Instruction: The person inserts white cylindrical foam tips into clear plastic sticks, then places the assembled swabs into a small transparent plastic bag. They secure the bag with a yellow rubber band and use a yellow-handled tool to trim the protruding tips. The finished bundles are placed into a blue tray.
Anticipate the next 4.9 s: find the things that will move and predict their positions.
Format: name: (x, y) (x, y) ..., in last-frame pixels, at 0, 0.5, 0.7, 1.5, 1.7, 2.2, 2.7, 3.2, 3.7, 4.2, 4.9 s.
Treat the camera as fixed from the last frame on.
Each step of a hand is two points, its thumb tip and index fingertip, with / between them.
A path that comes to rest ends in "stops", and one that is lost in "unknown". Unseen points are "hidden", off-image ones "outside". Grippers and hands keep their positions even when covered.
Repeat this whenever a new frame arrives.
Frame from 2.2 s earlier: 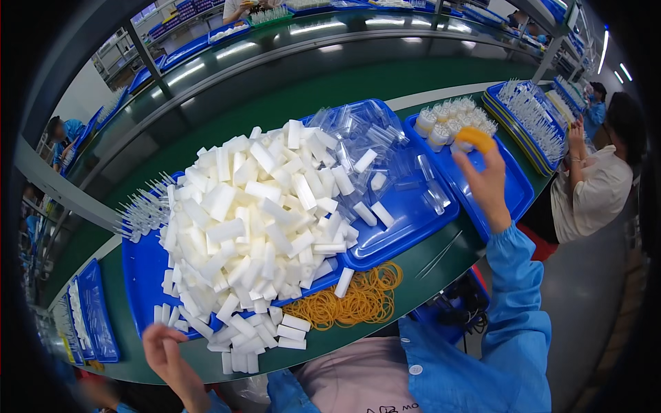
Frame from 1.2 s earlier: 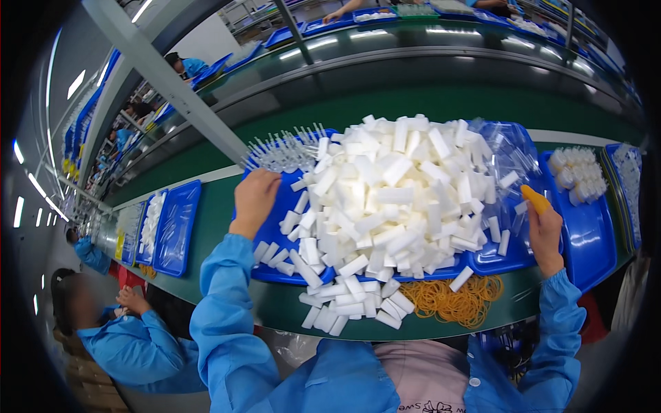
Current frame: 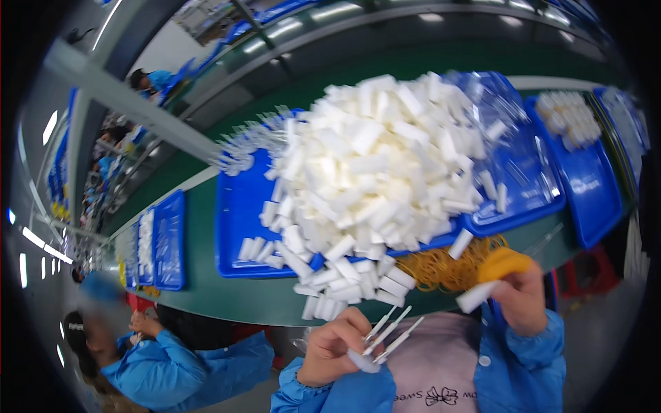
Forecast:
clear plastic multi-prong stick holder: (380, 343) (426, 333) (424, 334) (424, 311) (418, 309) (439, 321) (443, 323) (356, 312) (317, 305) (323, 300) (413, 329)
white foam tip: (475, 297) (469, 299) (462, 307) (426, 309) (420, 307) (445, 326) hidden hidden hidden hidden hidden
white foam tip: (461, 244) (461, 244) (461, 244) (461, 244) (460, 247) (477, 280) (455, 320) (353, 306) hidden hidden hidden
white foam tip: hidden (385, 264) (385, 264) (385, 264) (385, 264) (385, 264) (385, 264) (385, 264) (385, 264) (385, 269) (455, 289)
left hand: (360, 363)/(356, 346) (406, 358)/(411, 342) (407, 361)/(409, 343) (413, 340)/(407, 321) (407, 338)/(400, 316) (417, 344)/(424, 331) (419, 347)/(433, 337) (349, 329)/(334, 321) (305, 325)/(294, 315) (312, 321)/(301, 309) (392, 351)/(397, 346)
right hand: (490, 289)/(486, 275) (477, 292)/(467, 276) (471, 306)/(462, 288) (470, 265)/(465, 243) (474, 248)/(472, 237) (489, 270)/(481, 263) (470, 309)/(466, 298) (424, 282)/(404, 270) (419, 277)/(414, 271) (411, 274)/(399, 262) (470, 277)/(458, 268)

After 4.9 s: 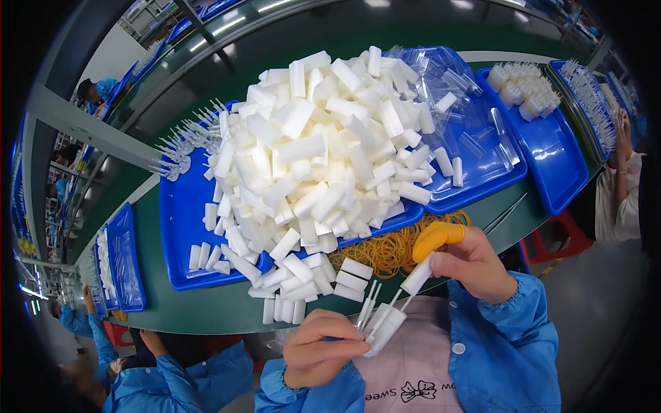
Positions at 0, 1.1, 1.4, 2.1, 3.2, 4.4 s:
clear plastic multi-prong stick holder: (379, 322) (354, 318) (274, 299) (289, 297) (382, 306) (287, 302)
white foam tip: (417, 277) (359, 318) hidden hidden hidden hidden
white foam tip: (351, 281) (351, 281) (343, 291) hidden (404, 256) (287, 298)
left hand: (361, 348)/(365, 343) (337, 335)/(327, 324) (266, 326)/(253, 313) (276, 325)/(265, 309) (362, 337)/(375, 334) (274, 324)/(267, 314)
right hand: (433, 260)/(418, 252) (382, 306)/(371, 282) (353, 293)/(342, 276) (374, 304)/(374, 296) (410, 243)/(397, 229) (353, 321)/(346, 299)

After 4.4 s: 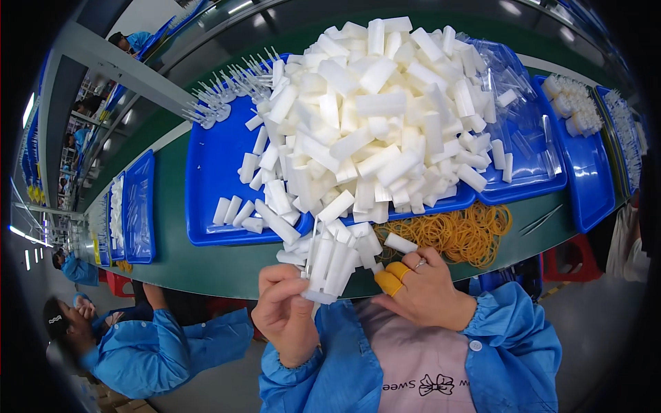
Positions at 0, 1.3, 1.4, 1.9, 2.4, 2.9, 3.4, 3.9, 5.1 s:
clear plastic multi-prong stick holder: (328, 271) (427, 310) (427, 307) (440, 303) (446, 282) (435, 277) (450, 269) (449, 269) (445, 260)
white foam tip: hidden (466, 267) (467, 268) (446, 313) (444, 300) hidden hidden hidden hidden
transparent plastic sleeve: hidden hidden hidden hidden hidden hidden (516, 252) (486, 260) (482, 270)
left hand: (310, 294)/(303, 282) (392, 341)/(416, 337) (395, 342)/(420, 336) (415, 338)/(439, 332) (434, 322)/(422, 276) (425, 314)/(407, 260) (438, 306)/(433, 253) (438, 302)/(438, 260) (430, 293)/(420, 247)
right hand: (383, 301)/(380, 276) (484, 269)/(474, 230) (486, 267)/(474, 235) (466, 301)/(461, 288) (469, 291)/(465, 273) (528, 158)/(531, 141) (524, 254)/(527, 228) (493, 269)/(505, 243) (498, 277)/(509, 256)

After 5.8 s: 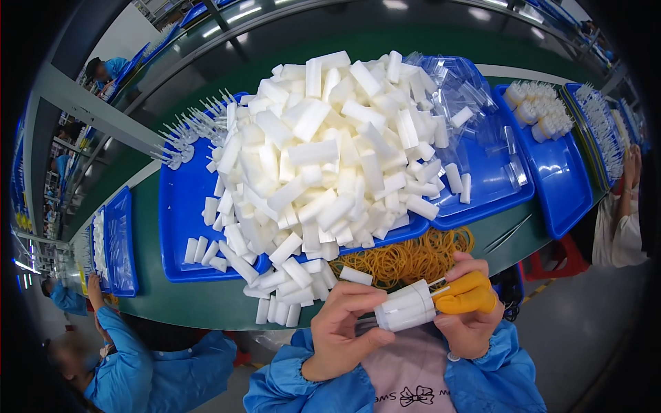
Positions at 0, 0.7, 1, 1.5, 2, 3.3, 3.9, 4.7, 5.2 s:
clear plastic multi-prong stick holder: (406, 307) (396, 298) (399, 301) (401, 299) (411, 292) (410, 277) (414, 305) (409, 295) (408, 291)
transparent plastic sleeve: hidden hidden hidden (508, 180) (475, 262) (448, 276) (419, 313) (412, 309) (414, 305)
transparent plastic sleeve: hidden hidden hidden hidden hidden hidden hidden (508, 178) (496, 213)
left hand: (395, 337)/(381, 294) (375, 325)/(358, 274) (377, 327)/(363, 275) (380, 323)/(366, 274) (394, 320)/(386, 272) (395, 311)/(385, 273) (399, 333)/(391, 295) (387, 318)/(381, 284) (392, 317)/(381, 283)
right hand: (427, 318)/(441, 302) (518, 188)/(526, 164) (502, 185)/(510, 164) (500, 185)/(506, 170) (477, 272)/(483, 233) (460, 279)/(464, 251) (436, 321)/(444, 295) (506, 184)/(512, 169) (507, 224)/(504, 213)

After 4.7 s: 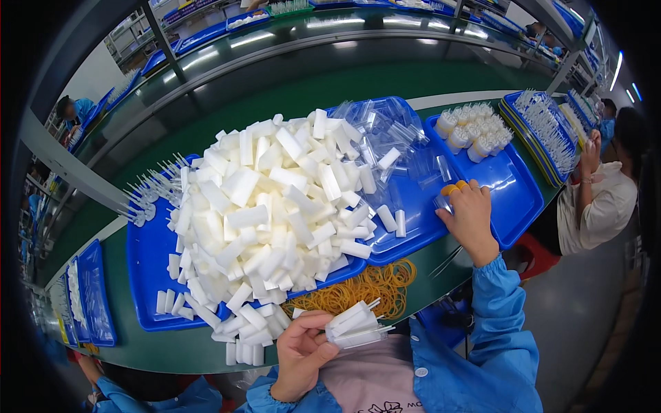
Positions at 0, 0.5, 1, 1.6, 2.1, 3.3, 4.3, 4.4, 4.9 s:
clear plastic multi-prong stick holder: (354, 326) (352, 322) (363, 328) (371, 328) (361, 314) (379, 335) (358, 326) (354, 325) (363, 331)
transparent plastic sleeve: (445, 203) (432, 240) (405, 299) (396, 306) (380, 313) (386, 343) (366, 336) (363, 336) hidden
transparent plastic sleeve: hidden hidden hidden hidden hidden (436, 204) (419, 280) (400, 300) (392, 311)
left hand: (337, 348)/(328, 319) (341, 347)/(326, 319) (352, 355)/(333, 333) (362, 357)/(361, 326) (353, 345)/(338, 316) (369, 365)/(354, 334) (341, 350)/(327, 317) (341, 352)/(324, 315) (355, 359)/(338, 325)
right hand: (445, 209)/(448, 194) (439, 250)/(434, 241) (412, 307)/(409, 281) (402, 318)/(403, 287) (399, 312)/(400, 287) (396, 351)/(407, 333) (433, 286)/(420, 262) (417, 304)/(404, 283) (408, 306)/(400, 292)

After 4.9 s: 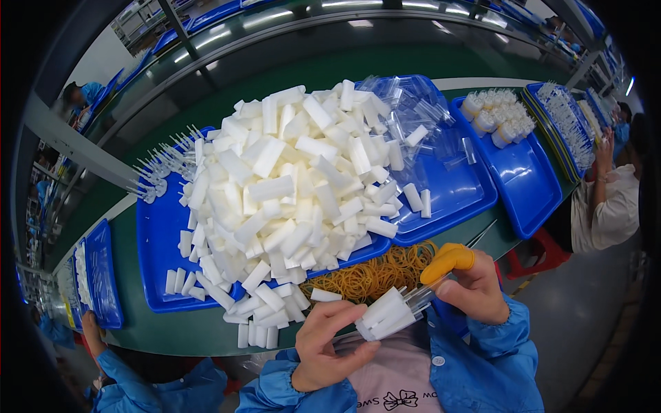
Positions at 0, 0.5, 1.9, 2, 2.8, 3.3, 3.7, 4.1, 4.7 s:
clear plastic multi-prong stick holder: (386, 315) (397, 316) (408, 332) (407, 332) (378, 310) (385, 308) (389, 310) (390, 307) (394, 311)
transparent plastic sleeve: (424, 295) (429, 299) (410, 339) (408, 338) (389, 321) hidden hidden hidden hidden
transparent plastic sleeve: hidden hidden hidden hidden hidden (436, 282) (426, 290) (423, 290) (406, 317)
left hand: (375, 344)/(361, 309) (381, 345)/(390, 323) (393, 367)/(379, 332) (393, 363)/(379, 329) (362, 339)/(348, 304) (375, 339)/(357, 314) (382, 339)/(364, 320) (376, 339)/(378, 309) (393, 338)/(370, 273)
right hand: (435, 290)/(428, 276) (434, 297)/(435, 280) (425, 346)/(438, 332) (424, 346)/(437, 332) (454, 179)/(450, 166) (452, 272)/(447, 260) (440, 274)/(432, 269) (434, 279)/(430, 271) (426, 303)/(422, 290)

